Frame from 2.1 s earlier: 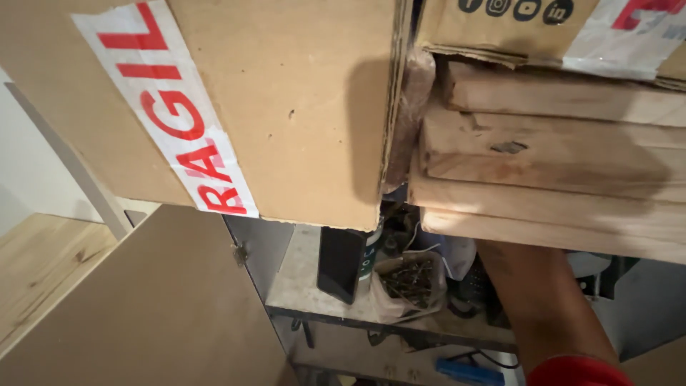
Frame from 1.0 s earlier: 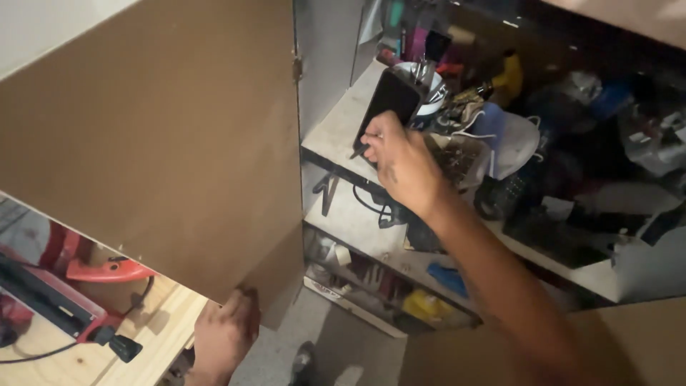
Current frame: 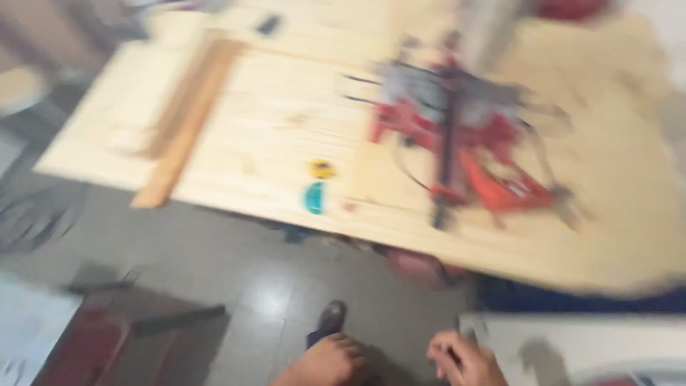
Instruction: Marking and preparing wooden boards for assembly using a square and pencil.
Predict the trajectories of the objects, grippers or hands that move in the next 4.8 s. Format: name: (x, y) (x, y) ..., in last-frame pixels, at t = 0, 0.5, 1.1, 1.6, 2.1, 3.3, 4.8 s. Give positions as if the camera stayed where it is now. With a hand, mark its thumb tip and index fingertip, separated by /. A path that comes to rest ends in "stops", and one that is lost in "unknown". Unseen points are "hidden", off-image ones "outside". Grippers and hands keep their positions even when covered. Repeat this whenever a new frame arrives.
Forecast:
black pen: (453, 357) (194, 271) hidden hidden outside hidden outside
left hand: (364, 382)/(362, 372) (136, 356)/(130, 361) (137, 306)/(137, 307) (45, 236)/(38, 244) outside outside outside
right hand: (434, 352)/(430, 348) (192, 275)/(176, 267) outside outside outside outside outside

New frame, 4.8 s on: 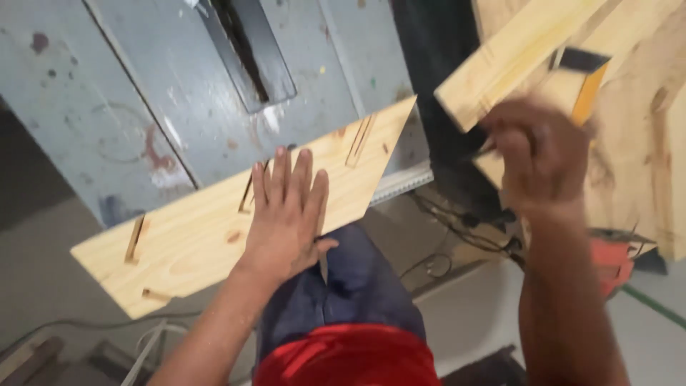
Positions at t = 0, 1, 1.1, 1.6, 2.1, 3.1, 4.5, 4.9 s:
black pen: (495, 146) (387, 137) (386, 139) (395, 139) (437, 77) (419, 49) (359, 148) (358, 147)
angled pine board with cut slots: (252, 220) (270, 186) (272, 187) (276, 188) (267, 195) (263, 204) (262, 200) (253, 200)
left hand: (333, 241)/(325, 166) (349, 216)/(328, 160) (351, 215)/(328, 160) (349, 210)/(329, 157) (346, 225)/(329, 158) (343, 228)/(331, 163) (340, 231)/(331, 160) (321, 211)/(329, 163)
right hand: (506, 119)/(491, 129) (377, 147)/(387, 138) (376, 149)/(386, 143) (396, 142)/(399, 140) (417, 80)/(438, 85) (416, 49)/(424, 45) (375, 159)/(369, 157) (383, 157)/(374, 156)

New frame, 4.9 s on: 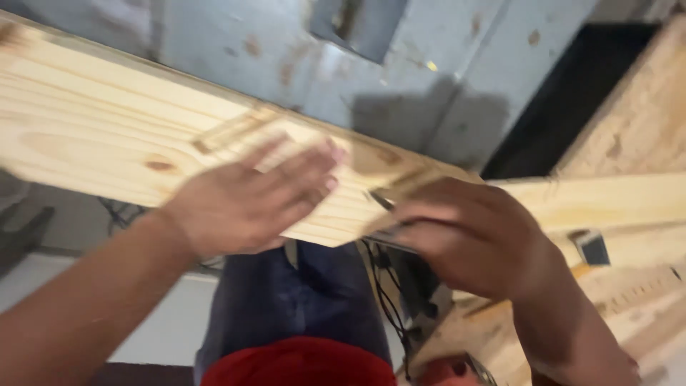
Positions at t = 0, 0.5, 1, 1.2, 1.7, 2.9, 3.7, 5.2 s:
black pen: (391, 206) (232, 143) (196, 132) (208, 132) (209, 111) (158, 118) outside outside
angled pine board with cut slots: (209, 145) (159, 122) (177, 129) (177, 126) (157, 126) (174, 130) (190, 127) (264, 139)
left hand: (280, 217)/(338, 184) (297, 206)/(329, 181) (298, 205)/(325, 188) (287, 205)/(320, 191) (289, 193)/(304, 185) (311, 200)/(325, 192) (292, 197)/(313, 192) (347, 209)/(368, 202)
right hand: (411, 244)/(402, 234) (253, 161)/(260, 155) (235, 157)/(219, 149) (236, 156)/(217, 161) (223, 118)/(231, 107) (183, 143)/(187, 140) outside outside

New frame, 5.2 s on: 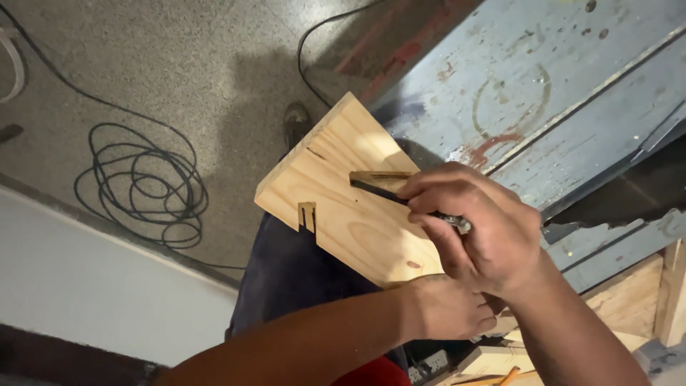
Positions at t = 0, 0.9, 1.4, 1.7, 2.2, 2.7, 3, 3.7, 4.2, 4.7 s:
black pen: (402, 200) (370, 189) (397, 195) (460, 201) (433, 198) (517, 218) (546, 302) (549, 320) (445, 295) (351, 338)
angled pine board with cut slots: (397, 225) (390, 232) (393, 233) (398, 234) (399, 236) (400, 235) (405, 233) (441, 267) (432, 274) (437, 263)
left hand: (473, 322)/(483, 319) (480, 324)/(472, 324) (473, 323)/(492, 317) (476, 335)/(492, 321) (472, 326)/(496, 317) (471, 326)/(490, 312) (464, 326)/(492, 310) (259, 221)/(250, 171) (294, 190)/(285, 157) (299, 187)/(284, 166)
right hand: (423, 215)/(415, 207) (406, 208)/(396, 223) (414, 210)/(414, 207) (474, 226)/(473, 225) (457, 222)/(451, 226) (476, 291)/(482, 267) (488, 325)/(511, 308) (438, 348)/(504, 337) (400, 325)/(408, 311) (332, 338)/(346, 318)

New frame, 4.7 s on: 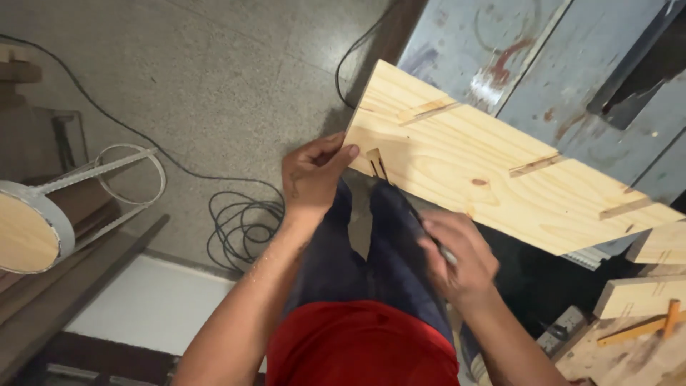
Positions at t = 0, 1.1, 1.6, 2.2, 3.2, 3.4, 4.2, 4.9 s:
black pen: (431, 236) (381, 171) (375, 173) (390, 223) hidden hidden hidden outside
angled pine board with cut slots: (488, 166) (482, 161) (475, 157) (469, 158) (529, 201) (533, 196) outside outside
left hand: (359, 145)/(346, 136) (361, 147)/(348, 141) (356, 146)/(344, 141) (354, 148)/(348, 140) (452, 232)/(550, 173) (455, 216)/(556, 165) (158, 64)/outside outside
right hand: (416, 239)/(422, 222) (392, 207)/(385, 204) (368, 208)/(365, 203) (389, 245)/(384, 240) (446, 341)/(439, 325) (456, 348)/(446, 349) (478, 281)/(475, 257) outside

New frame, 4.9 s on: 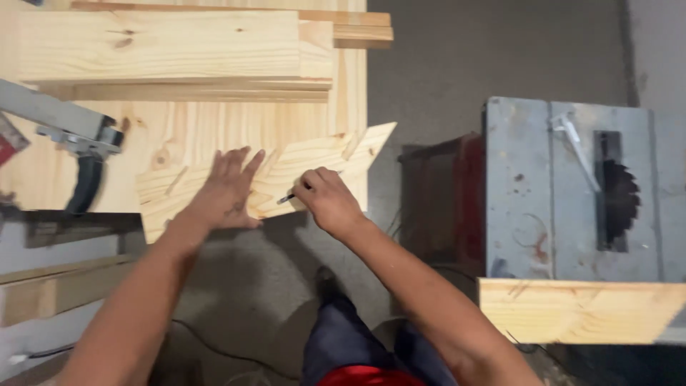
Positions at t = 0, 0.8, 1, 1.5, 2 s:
angled pine board with cut slots: (263, 182) (382, 175) hidden hidden hidden
silver caliper: (576, 150) (576, 150) (576, 150) (589, 176) outside
left hand: (258, 230)/(262, 154) (549, 257)/(554, 252) (583, 191)/(583, 185) (571, 216)/(572, 215) outside
right hand: (302, 195)/(299, 193) outside outside outside outside

